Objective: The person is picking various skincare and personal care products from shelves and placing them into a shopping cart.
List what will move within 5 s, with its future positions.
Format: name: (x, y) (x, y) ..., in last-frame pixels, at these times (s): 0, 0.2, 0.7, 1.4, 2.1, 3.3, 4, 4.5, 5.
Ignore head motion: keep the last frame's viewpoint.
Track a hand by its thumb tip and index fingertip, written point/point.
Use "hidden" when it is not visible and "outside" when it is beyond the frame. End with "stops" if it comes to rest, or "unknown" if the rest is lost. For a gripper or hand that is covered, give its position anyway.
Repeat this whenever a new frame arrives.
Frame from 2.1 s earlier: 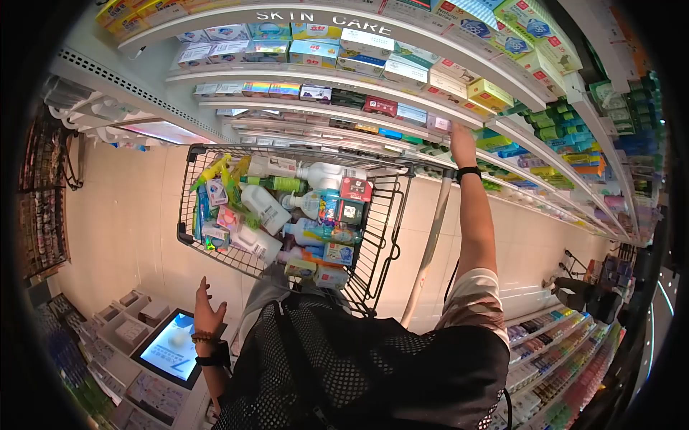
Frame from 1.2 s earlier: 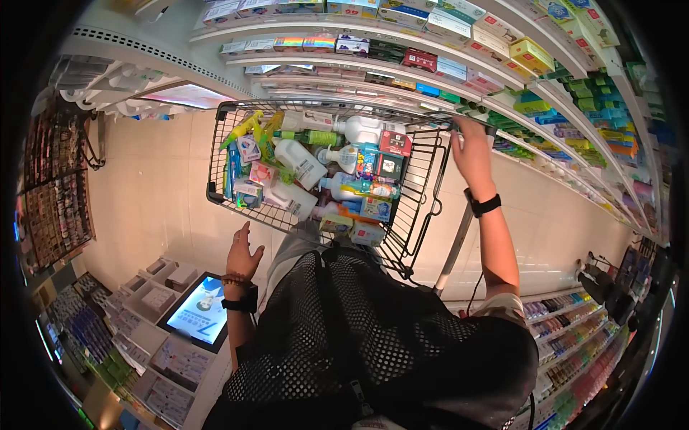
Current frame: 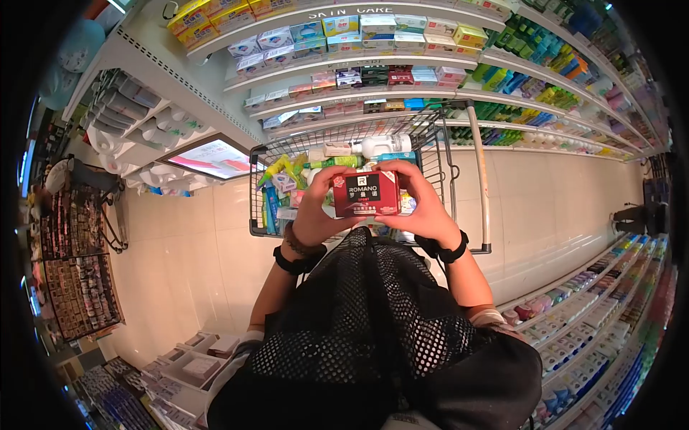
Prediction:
red Romano soap box: (366, 193) (354, 192) (376, 201) (354, 196) (396, 73) stops
dark green soap box: (404, 160) (404, 160) (404, 160) (404, 160) (404, 160) (406, 165) (338, 180) (355, 160) outside
left hand: (360, 219)/(347, 166) (367, 214)/(337, 148) (371, 222)/(353, 163) (366, 219)/(359, 169) (308, 232)/(286, 207) (307, 245)/(291, 227) (333, 195)/(331, 174) (326, 217)/(320, 197) (285, 243)/(281, 233)
right hand: (379, 215)/(381, 166) (380, 209)/(377, 163) (404, 183)/(389, 158) (369, 198)/(366, 146) (408, 79)/(408, 68) (400, 169)/(402, 153) (357, 197)/(359, 134) (368, 140)/(365, 114) outside

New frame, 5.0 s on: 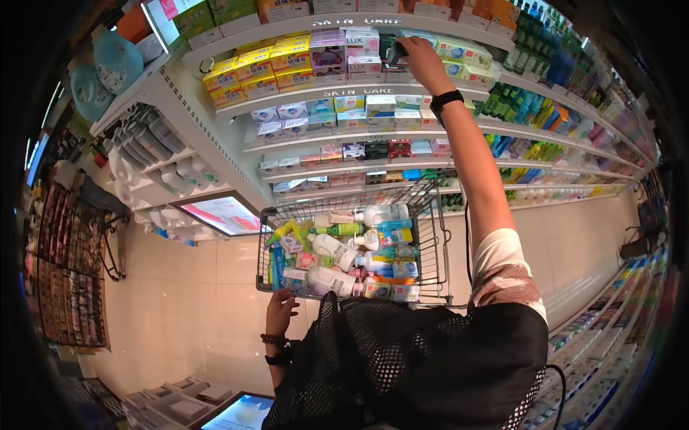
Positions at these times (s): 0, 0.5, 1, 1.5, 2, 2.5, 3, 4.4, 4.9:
cream and blue Natural Series soap box: (405, 270) (405, 270) (405, 270) (405, 270) (402, 273) (369, 273) (373, 255) (428, 50) (424, 62)
left hand: (292, 297)/(289, 287) (302, 296)/(297, 286) (304, 302)/(299, 294) (310, 301)/(307, 293) (334, 291)/(332, 281) (362, 281)/(361, 244) (367, 285)/(349, 224) (317, 286)/(305, 256) (317, 286)/(308, 257)
right hand: (405, 56)/(399, 39) (395, 51)/(387, 40) (392, 134)/(384, 119) (393, 281)/(391, 263) (398, 271)/(398, 269) (359, 263)/(355, 232) (405, 240)/(388, 214) (430, 51)/(424, 39) (439, 63)/(445, 46)

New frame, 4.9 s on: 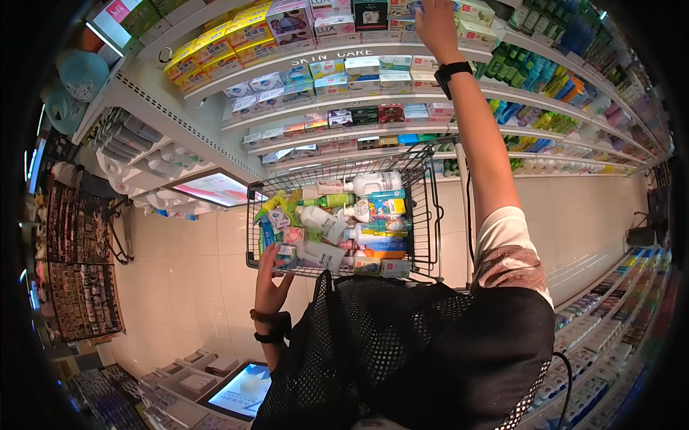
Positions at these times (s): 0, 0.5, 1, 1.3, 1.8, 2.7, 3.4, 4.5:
white and pink soap box: (395, 268) (396, 261) (391, 261) (374, 246) (358, 254) (423, 104) (444, 103) (444, 103)
yellow-green Natural Series soap box: (367, 266) (367, 266) (367, 266) (367, 266) (367, 266) (367, 266) (367, 266) (348, 243)
left hand: (292, 265)/(279, 237) (295, 273)/(288, 247) (305, 266)/(303, 244) (331, 266)/(329, 227) (349, 261)/(347, 224) (302, 279)/(295, 262) (312, 265)/(307, 247) (335, 263)/(327, 229)
right hand: (426, 8)/outside (384, 253)/(383, 250) (398, 259)/(396, 251) (371, 238)/(370, 232) (367, 243)/(356, 227) (418, 100)/(418, 97) (380, 175)/(377, 171) (356, 214)/(341, 220)

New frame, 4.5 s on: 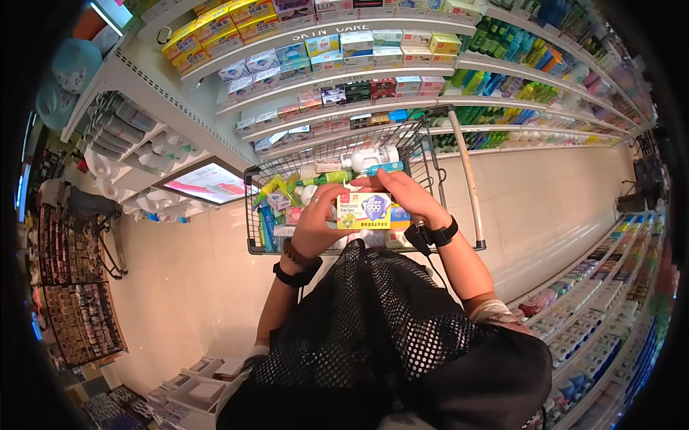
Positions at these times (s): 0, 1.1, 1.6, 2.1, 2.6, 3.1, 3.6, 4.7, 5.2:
yellow-green Natural Series soap box: (364, 211) outside outside hidden hidden hidden outside stops
pale green soap box: (397, 240) (397, 240) (397, 240) (397, 240) (396, 241) (390, 242) (401, 117) (444, 4) (448, 0)
left hand: (355, 229)/(346, 193) (297, 251)/(272, 227) (299, 259)/(274, 238) (309, 260)/(287, 238) (302, 265)/(296, 252) (298, 259)/(291, 247) (331, 264)/(320, 253) (321, 260)/(320, 259) (295, 264)/(291, 251)
right hand: (374, 174)/(356, 186) (452, 3)/outside (437, 4)/outside (378, 147)/(380, 146) (396, 242)/(385, 235) (398, 245)/(391, 232) (413, 104)/(412, 83) (454, 11)/outside (313, 209)/(312, 203)

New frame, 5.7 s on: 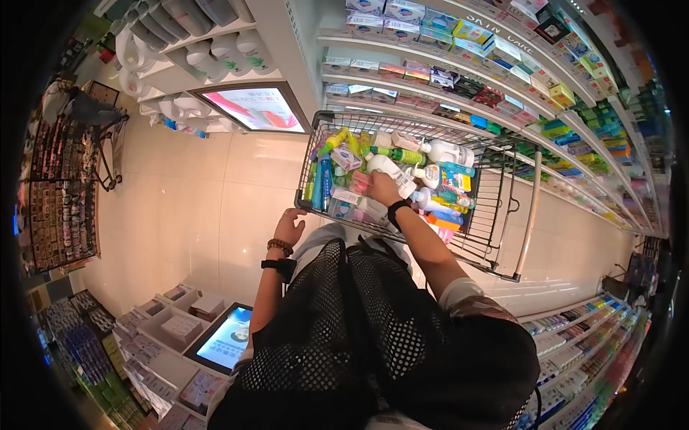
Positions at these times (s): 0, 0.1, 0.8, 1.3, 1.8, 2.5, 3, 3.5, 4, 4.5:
pink LUX soap box: (361, 183) (368, 182) (374, 230) (364, 234) (420, 144) (435, 121) (395, 64) (386, 68) stops
left hand: (306, 219)/(308, 210) (322, 214)/(321, 197) (362, 227)/(375, 180) (348, 234)/(375, 179) (285, 214)/(276, 193) (276, 222)/(265, 208) (279, 266)/(267, 259) (286, 269)/(274, 263) (285, 261)/(273, 254) (332, 228)/(327, 175)
right hand: (366, 186)/(375, 178) (371, 186)/(381, 182) (396, 207)/(393, 187) (370, 219)/(368, 170) (440, 135)/(427, 127) (428, 117)/(436, 114) (402, 69)/(397, 56) (393, 64)/(391, 58) (346, 201)/(343, 189) (348, 220)/(334, 197)

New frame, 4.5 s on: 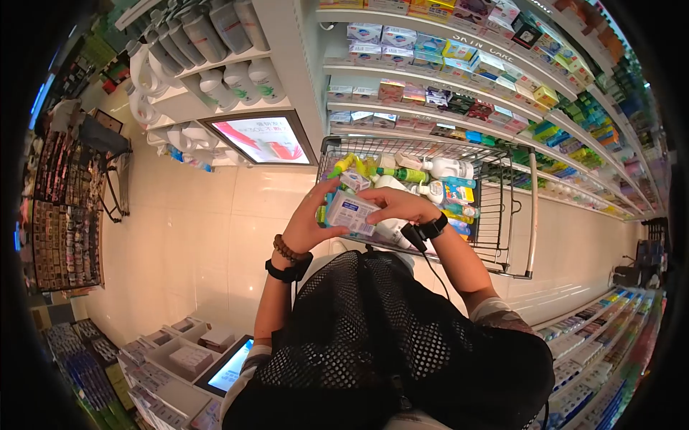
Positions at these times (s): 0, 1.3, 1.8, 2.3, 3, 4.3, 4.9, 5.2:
white and green Safeguard soap box: (353, 213) (369, 229) (418, 157) (331, 66) (332, 38) (283, 207) (276, 262) (272, 257)
left hand: (350, 228)/(341, 179) (358, 247)/(365, 197) (323, 232)/(318, 219) (287, 254)/(275, 246) (270, 267)/(261, 260) (289, 211)/(276, 198) (280, 262)/(266, 258) (276, 257)/(263, 252)
right hand: (364, 220)/(349, 202) (376, 228)/(366, 215) (415, 155)/(412, 152) (343, 69)/(338, 55) (331, 54)/(323, 43) (300, 201)/(278, 185) (366, 100)/(366, 84) (370, 100)/(371, 86)

